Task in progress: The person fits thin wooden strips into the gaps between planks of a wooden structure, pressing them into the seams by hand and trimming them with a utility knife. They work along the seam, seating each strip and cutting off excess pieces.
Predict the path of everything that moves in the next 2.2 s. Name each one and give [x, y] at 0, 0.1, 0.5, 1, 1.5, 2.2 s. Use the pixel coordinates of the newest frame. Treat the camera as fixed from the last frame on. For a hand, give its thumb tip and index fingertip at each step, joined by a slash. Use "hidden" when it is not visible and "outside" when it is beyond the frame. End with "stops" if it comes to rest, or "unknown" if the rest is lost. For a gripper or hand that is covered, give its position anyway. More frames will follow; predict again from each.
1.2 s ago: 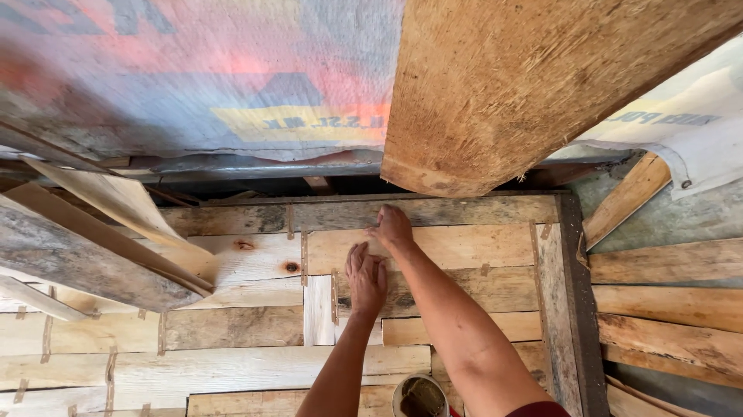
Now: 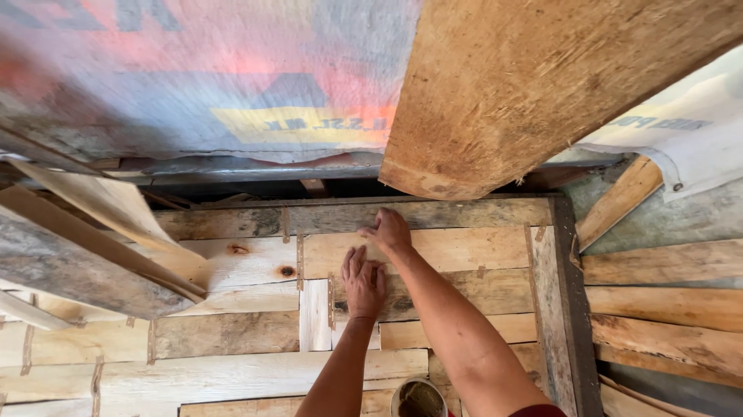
right hand: [358, 229]/[378, 227] [359, 233]/[380, 226] [358, 234]/[379, 225] [444, 233]/[465, 216] [463, 244]/[499, 228] [462, 251]/[497, 229]

